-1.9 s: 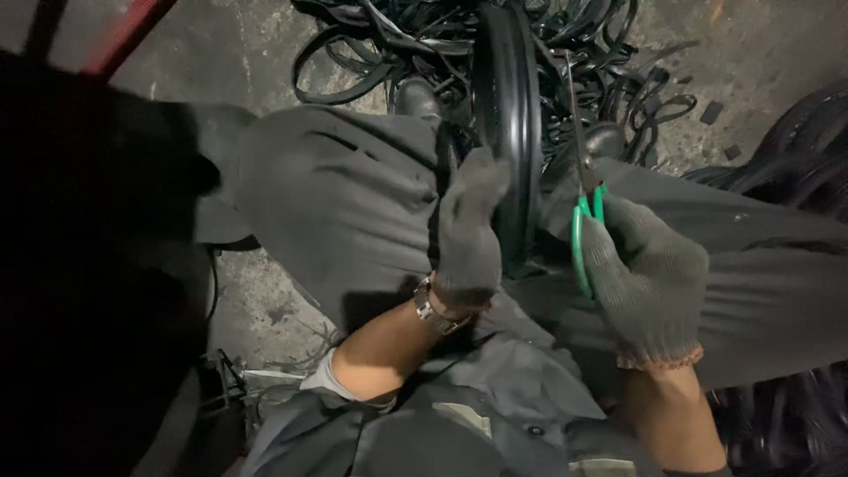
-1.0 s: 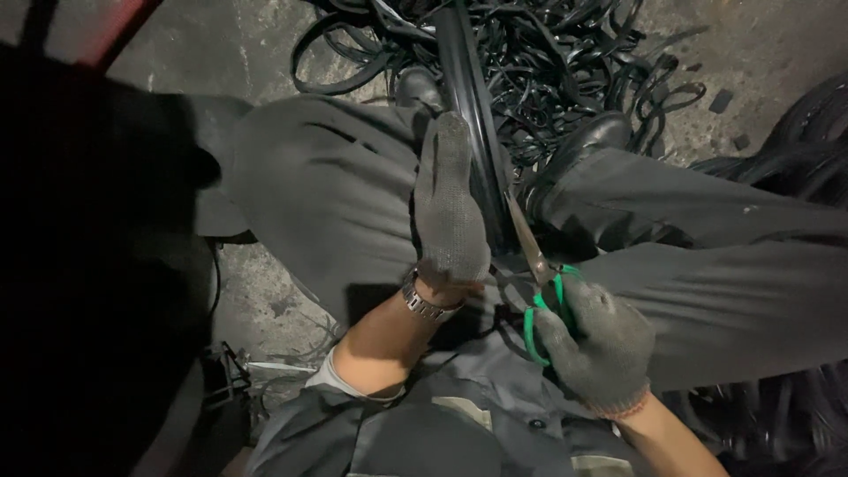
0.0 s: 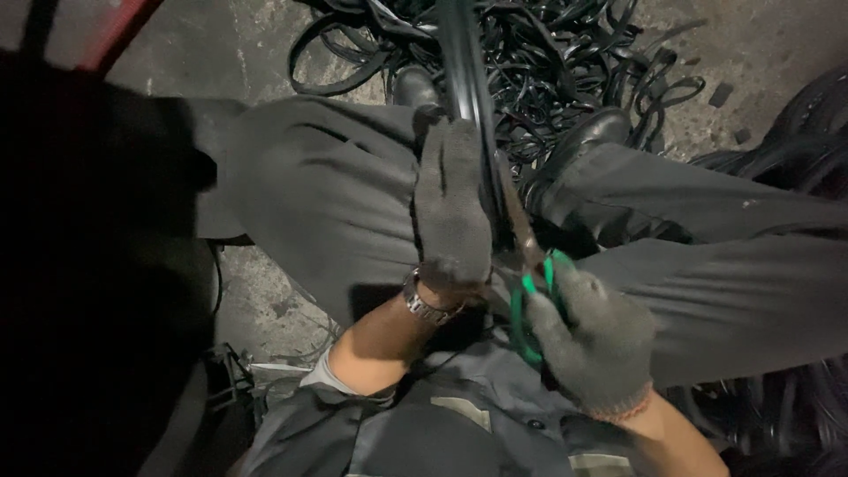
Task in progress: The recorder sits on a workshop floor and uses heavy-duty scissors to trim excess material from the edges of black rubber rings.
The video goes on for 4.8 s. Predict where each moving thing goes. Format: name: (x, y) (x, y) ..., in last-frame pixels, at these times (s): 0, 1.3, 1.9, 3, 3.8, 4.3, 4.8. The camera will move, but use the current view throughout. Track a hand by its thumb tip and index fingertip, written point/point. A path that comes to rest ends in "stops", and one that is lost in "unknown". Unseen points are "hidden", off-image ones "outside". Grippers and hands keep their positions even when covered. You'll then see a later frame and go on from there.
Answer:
green-handled scissors: (531, 252) (534, 272) (529, 259) (529, 215) (563, 254) (537, 281) (531, 264)
black rubber ring: (473, 117) (462, 120) (463, 115) (466, 114) (498, 125) (471, 124) (472, 116)
left hand: (484, 172)/(460, 129) (438, 146)/(454, 116) (477, 170)/(456, 129) (469, 145)/(478, 135) (478, 163)/(486, 128) (444, 155)/(461, 127) (471, 174)/(464, 131)
right hand: (538, 296)/(543, 272) (526, 307)/(546, 283) (523, 300)/(545, 274) (530, 258)/(537, 243) (565, 299)/(573, 272) (534, 316)/(547, 290) (529, 301)/(545, 289)

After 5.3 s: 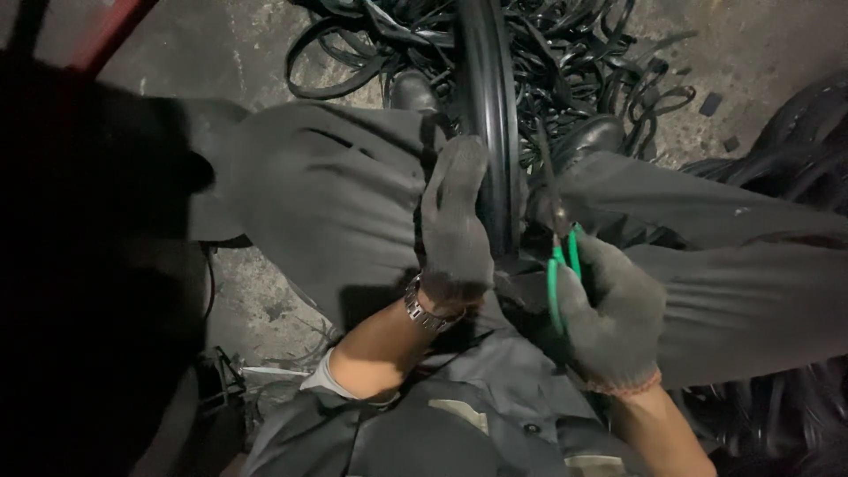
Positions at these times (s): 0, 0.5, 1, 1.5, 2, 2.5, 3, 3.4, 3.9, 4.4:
green-handled scissors: (559, 221) (544, 265) (537, 272) (528, 257) (560, 220) (539, 271) (527, 277) (533, 235) (538, 265) (529, 272)
black rubber ring: (494, 126) (480, 122) (474, 119) (472, 116) (501, 134) (476, 130) (463, 130) (480, 131) (471, 123) (466, 122)
left hand: (466, 160)/(484, 135) (452, 156)/(460, 124) (468, 170)/(457, 125) (455, 144)/(479, 133) (472, 154)/(487, 130) (445, 145)/(468, 120) (428, 147)/(449, 122) (459, 159)/(473, 127) (447, 164)/(456, 135) (449, 172)/(461, 138)
right hand: (565, 264)/(573, 235) (545, 303)/(551, 272) (530, 308)/(549, 285) (527, 298)/(539, 274) (562, 264)/(569, 234) (540, 314)/(549, 285) (522, 319)/(541, 284) (534, 278)/(548, 253) (538, 303)/(545, 275) (524, 310)/(538, 276)

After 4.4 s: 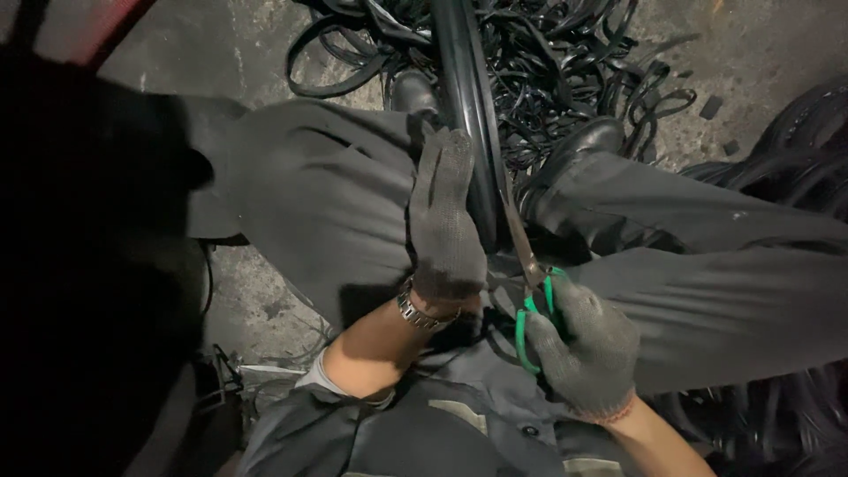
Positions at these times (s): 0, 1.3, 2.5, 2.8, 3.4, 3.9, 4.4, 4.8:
green-handled scissors: (534, 274) (533, 247) (760, 136) (783, 105) outside outside outside outside
black rubber ring: (473, 122) (482, 117) (599, 149) (560, 160) (648, 73) outside (742, 170) (810, 90)
left hand: (454, 172)/(468, 138) (478, 157)/(495, 144) (469, 271)/(522, 198) (445, 231)/(492, 160) (419, 98)/(400, 61) (613, 8)/outside (355, 17)/(378, 13) (535, 49)/(578, 136)
right hand: (528, 313)/(544, 279) (527, 288)/(544, 255) (734, 123)/(700, 141) (740, 103)/(704, 111) (847, 124)/(834, 124) outside outside outside/(838, 170)

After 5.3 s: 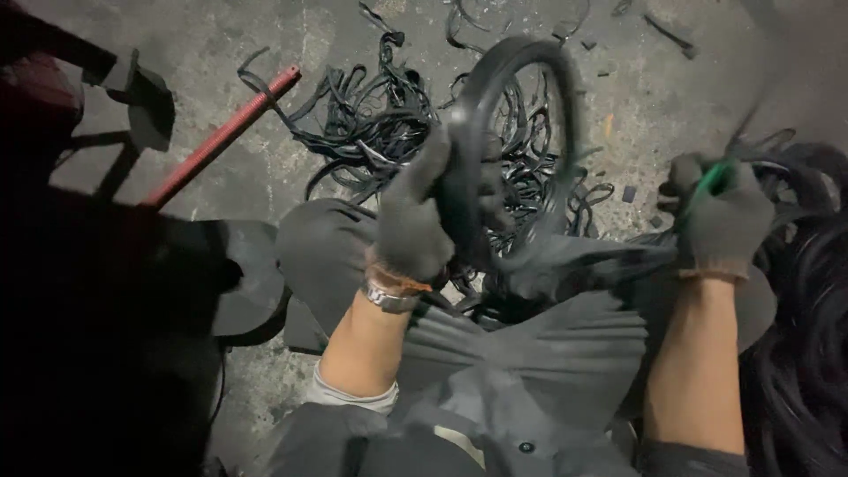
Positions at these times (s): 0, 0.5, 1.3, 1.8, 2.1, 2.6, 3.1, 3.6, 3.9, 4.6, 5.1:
green-handled scissors: (727, 156) (585, 233) (536, 280) (525, 273) (523, 270) (526, 266) (526, 269) (531, 254) (529, 256) (522, 258) (522, 255)
black rubber ring: (510, 156) (450, 153) (455, 168) (451, 164) (449, 164) (451, 167) (451, 164) (465, 161) (460, 158) stops
left hand: (426, 133)/(490, 145) (429, 129)/(465, 128) (417, 151)/(456, 139) (404, 129)/(460, 139) (407, 136)/(456, 147) (407, 141)/(454, 148) (410, 145)/(452, 143) (452, 168)/(446, 138) (423, 139)/(469, 147) (415, 135)/(462, 140) (420, 137)/(473, 144)
right hand: (681, 158)/(690, 157) (587, 260)/(602, 231) (531, 315)/(556, 284) (517, 306)/(549, 271) (515, 299)/(546, 276) (519, 295)/(549, 269) (521, 298)/(548, 272) (517, 281)/(546, 270) (528, 289)/(550, 261) (511, 284)/(539, 264) (509, 284)/(535, 268)

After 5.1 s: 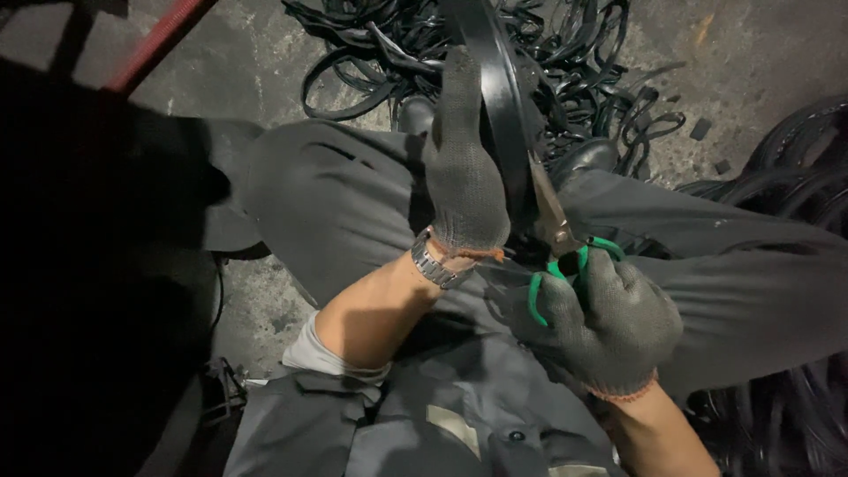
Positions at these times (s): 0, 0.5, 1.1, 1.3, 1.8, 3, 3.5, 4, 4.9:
green-handled scissors: (562, 238) (587, 229) (564, 242) (562, 242) (560, 242) (564, 225) (583, 239) (563, 233) (571, 223)
black rubber ring: (502, 109) (528, 117) (501, 113) (505, 113) (501, 112) (507, 109) (503, 109) (497, 108) (519, 108)
left hand: (455, 74)/(525, 89) (506, 116)/(518, 77) (454, 74)/(517, 72) (459, 84)/(513, 86) (458, 91)/(489, 78) (439, 115)/(501, 85) (453, 70)/(492, 55) (442, 69)/(498, 64) (484, 83)/(518, 78)
right hand: (542, 273)/(575, 255) (577, 266)/(611, 238) (548, 276)/(594, 245) (544, 277)/(591, 252) (544, 274)/(588, 253) (538, 257)/(584, 247) (568, 273)/(607, 242) (541, 266)/(581, 255) (554, 263)/(597, 238)

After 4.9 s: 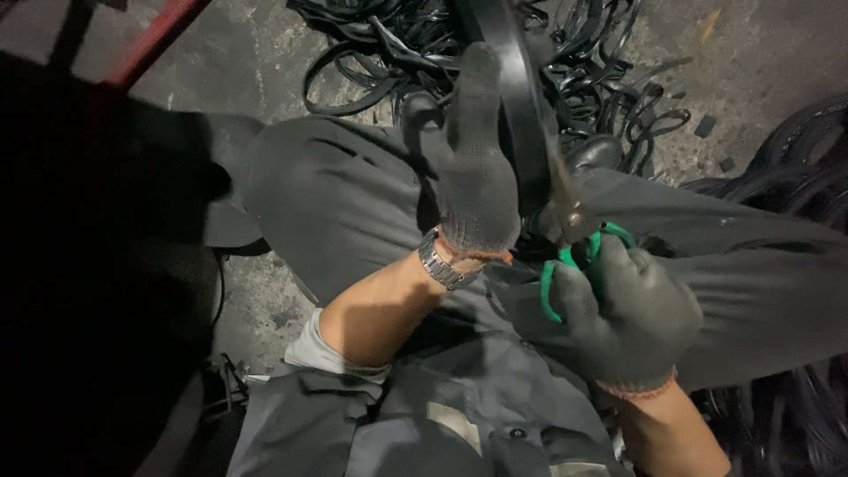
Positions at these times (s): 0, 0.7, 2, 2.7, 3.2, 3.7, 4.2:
green-handled scissors: (574, 223) (591, 231) (563, 240) (568, 234) (576, 217) (659, 137) (622, 203)
black rubber ring: (522, 106) (524, 109) (502, 109) (515, 109) (524, 108) (537, 114) (522, 111)
left hand: (487, 80)/(522, 75) (475, 68)/(532, 61) (487, 99)/(474, 48) (488, 81)/(523, 79) (508, 113)/(514, 74) (528, 124)/(538, 73) (479, 65)/(543, 71)
right hand: (556, 263)/(600, 239) (575, 270)/(613, 235) (545, 275)/(589, 244) (549, 272)/(592, 250) (561, 264)/(598, 233) (652, 165)/(663, 159) (620, 243)/(637, 225)

